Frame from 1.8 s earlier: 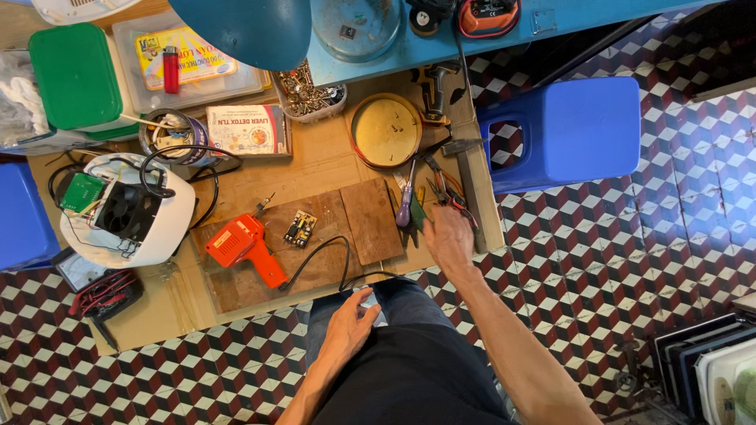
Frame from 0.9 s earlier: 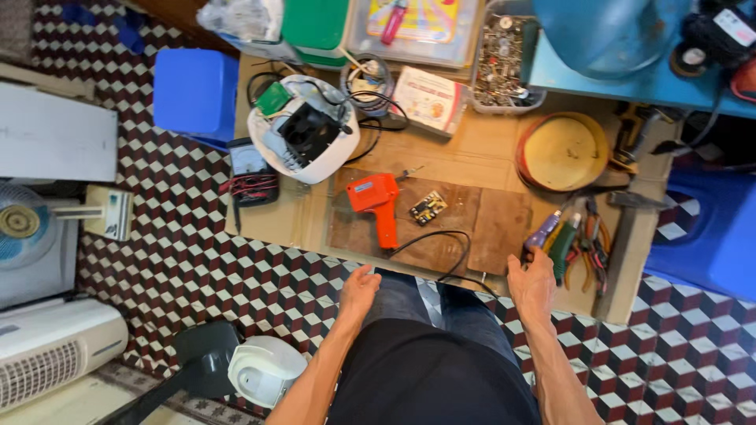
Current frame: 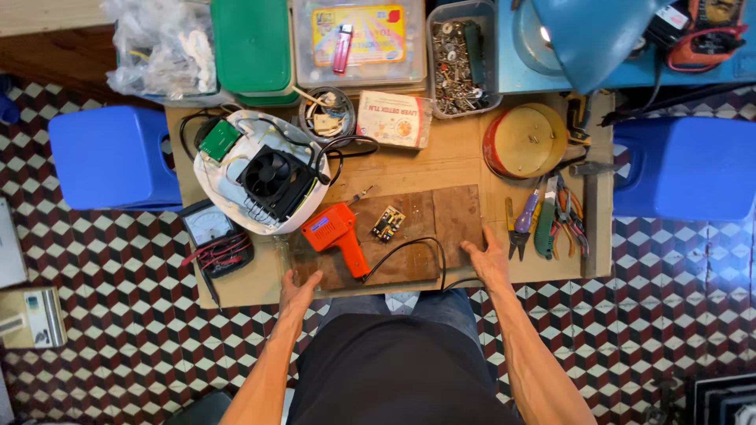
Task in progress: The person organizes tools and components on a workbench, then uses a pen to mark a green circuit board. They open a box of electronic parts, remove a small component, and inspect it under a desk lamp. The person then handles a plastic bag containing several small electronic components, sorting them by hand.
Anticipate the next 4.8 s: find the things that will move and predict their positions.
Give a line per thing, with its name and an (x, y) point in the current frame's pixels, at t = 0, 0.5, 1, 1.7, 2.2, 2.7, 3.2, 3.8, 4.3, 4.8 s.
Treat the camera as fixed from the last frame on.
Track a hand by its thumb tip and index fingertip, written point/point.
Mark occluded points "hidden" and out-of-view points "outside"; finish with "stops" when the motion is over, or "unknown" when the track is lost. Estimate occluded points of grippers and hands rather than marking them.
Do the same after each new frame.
large wooden board: (364, 240) (357, 233) (365, 221) (351, 205) (357, 221) (344, 217) (370, 236) stops
small wooden block: (458, 227) (450, 212) (459, 204) (457, 193) (464, 200) (452, 192) (461, 230) (461, 230) (461, 230) hidden
left hand: (320, 274)/(289, 271) (308, 268)/(286, 274) (310, 254)/(293, 261) (304, 243)/(285, 248) (297, 248)/(277, 248) (294, 257)/(272, 249) (347, 261)/(335, 247) (232, 40)/(269, 17) outside outside
right hand: (464, 244)/(485, 227) (459, 237)/(478, 238) (433, 247)/(432, 252) (429, 175)/(432, 159) (412, 191)/(420, 163) (428, 196)/(461, 156) (511, 261)/(529, 251) (339, 204)/(353, 169) (357, 111)/(370, 84) outside

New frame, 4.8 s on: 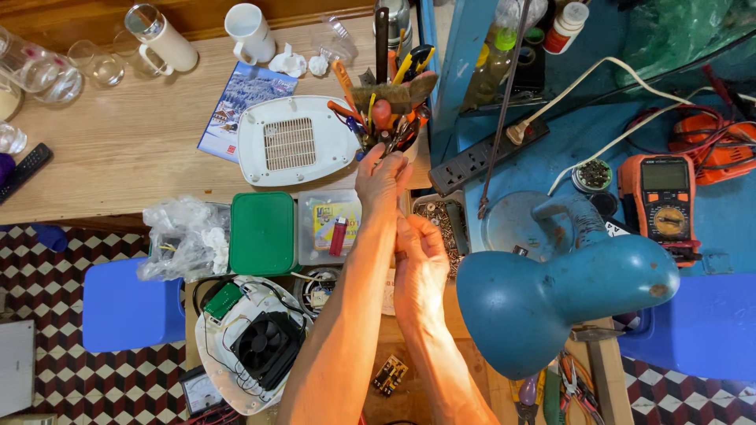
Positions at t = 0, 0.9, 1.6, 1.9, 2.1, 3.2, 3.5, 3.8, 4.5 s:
small steel scissors: hidden (406, 232) (413, 255) (411, 253) (409, 257) (416, 286) (413, 286) (418, 295) (536, 383)
thin metal tweezers: hidden hidden hidden hidden hidden hidden hidden (418, 287) (542, 382)
left hand: (396, 155)/(383, 146) (401, 248)/(394, 240) (394, 148)/(386, 121) (393, 151)/(385, 119) (395, 143)/(385, 108) (404, 117)/(389, 124) (400, 96)/(384, 107) (415, 274)/(412, 259) (433, 424)/(426, 384)
right hand: (405, 225)/(406, 221) (427, 225)/(385, 225) (415, 247)/(405, 237) (409, 241)/(400, 233) (405, 251)/(397, 241) (425, 262)/(411, 261) (429, 259)/(414, 260) (423, 264)/(405, 266) (528, 409)/(538, 412)

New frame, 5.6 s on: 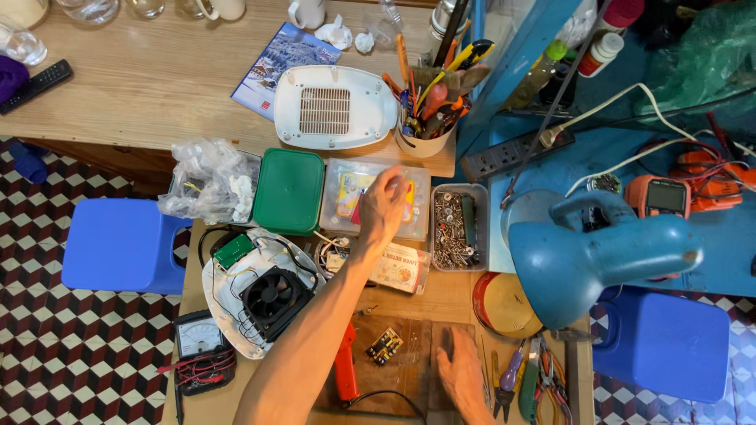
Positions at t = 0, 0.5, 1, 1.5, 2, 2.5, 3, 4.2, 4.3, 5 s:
blue and white marker pen: hidden hidden hidden hidden hidden (414, 110) (372, 105) outside outside outside
left hand: (406, 182)/(399, 167) (419, 140)/(412, 130) (416, 133)/(403, 130) (421, 146)/(411, 125) (409, 263)/(409, 255) (408, 165)/(401, 145) (379, 102)/(372, 101) outside outside (477, 393)/(485, 399)
right hand: (442, 350)/(456, 328) (434, 376)/(442, 338) (436, 374)/(445, 341) (423, 365)/(438, 333) (436, 344)/(442, 329) unknown

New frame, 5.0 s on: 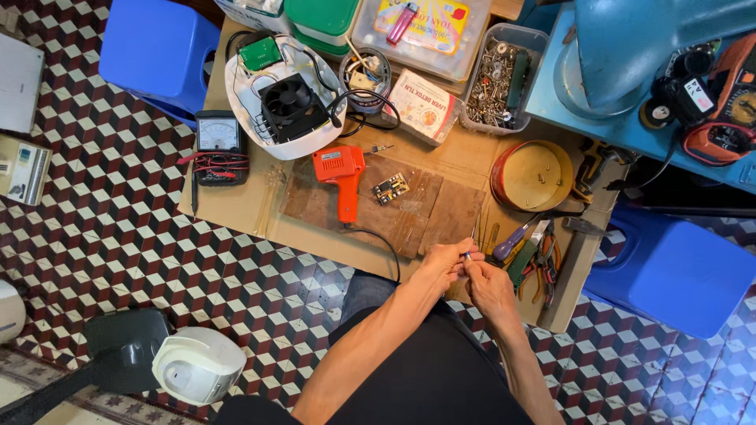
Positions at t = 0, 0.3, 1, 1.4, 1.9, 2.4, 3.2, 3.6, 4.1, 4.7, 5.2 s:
small green circuit board: (390, 188) (390, 188) (394, 188) (422, 204) (478, 196) (473, 190) (460, 174) stops
blue and white marker pen: (469, 260) (476, 295) (496, 292) (506, 285) (531, 217) (512, 214) (527, 222) (551, 234) (505, 223) (507, 222) (532, 227)
small blue pen cap: (468, 254) (427, 194) (422, 215) (422, 215) (422, 215) (422, 215) hidden hidden hidden hidden hidden
left hand: (471, 239)/(477, 248) (430, 200)/(430, 206) (397, 205)/(381, 179) (414, 211)/(418, 187) (457, 197)/(460, 161) (456, 172)/(471, 167) (452, 166)/(464, 161) (451, 155)/(462, 157) (451, 157)/(461, 153) (454, 159)/(465, 154) (452, 164)/(462, 161)
right hand: (469, 260)/(461, 281) (478, 290)/(466, 305) (494, 289)/(482, 298) (495, 274)/(486, 284) (496, 204)/(482, 200) (485, 203)/(479, 193) (532, 218)/(540, 192) (532, 231)/(527, 206) (481, 207)/(484, 196) (484, 206)/(489, 198) (508, 207)/(514, 201)

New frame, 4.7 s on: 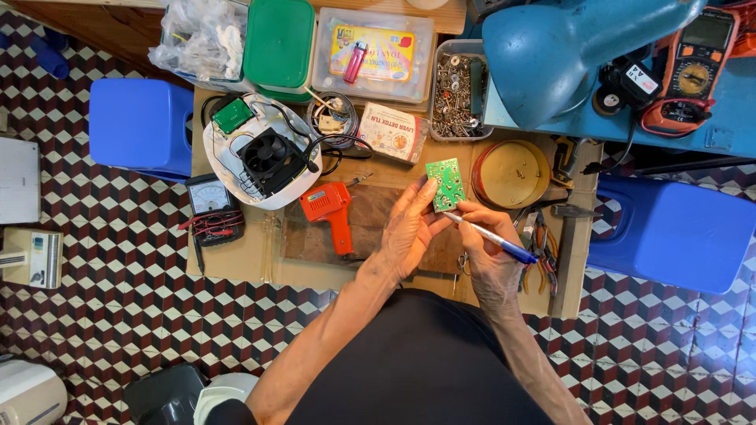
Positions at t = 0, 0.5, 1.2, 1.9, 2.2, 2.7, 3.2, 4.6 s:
blue and white marker pen: (491, 237) (515, 238) (494, 240) (491, 237) (491, 238) (493, 237) (493, 236) (500, 236)
right hand: (466, 226)/(469, 217) (488, 223)/(493, 215) (467, 230)/(471, 223) (463, 228)/(469, 219) (463, 227)/(468, 219) (462, 226)/(467, 217) (463, 226)/(468, 218) (468, 225)/(472, 220)

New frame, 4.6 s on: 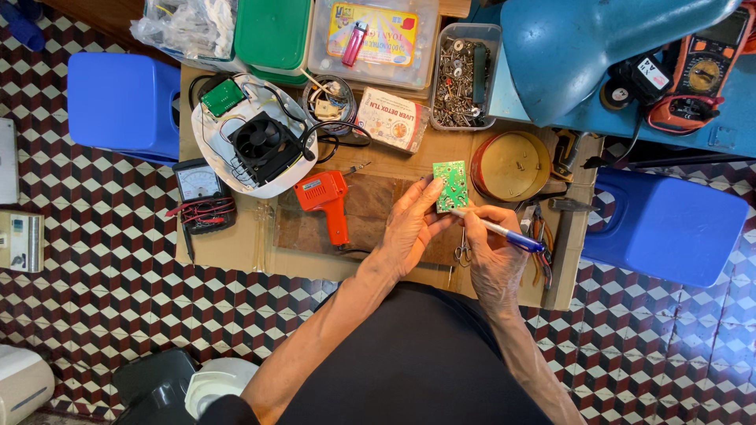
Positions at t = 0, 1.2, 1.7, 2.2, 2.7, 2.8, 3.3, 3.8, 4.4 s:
small green circuit board: (450, 187) hidden hidden (372, 225) stops
blue and white marker pen: (502, 231) (500, 282) (507, 295) (537, 227) (497, 232) (496, 234) (515, 244) (507, 238) (390, 190)
small blue pen cap: hidden (423, 180) (434, 180) (448, 181) (439, 209) (441, 215) (488, 221) (466, 234) (376, 163)
left hand: (433, 185)/(443, 175) (411, 195)/(406, 183) (430, 176)/(422, 167) (432, 174)/(448, 183) (424, 196)/(440, 202) (425, 201)/(442, 206) (469, 206)/(484, 211) (462, 220)/(464, 213) (379, 170)/(375, 161)
right hand: (470, 219)/(474, 215) (489, 269)/(492, 254) (496, 282)/(496, 273) (516, 221)/(514, 210) (479, 230)/(478, 220) (476, 232)/(476, 221) (504, 238)/(510, 233) (499, 242)/(491, 250) (407, 241)/(421, 205)

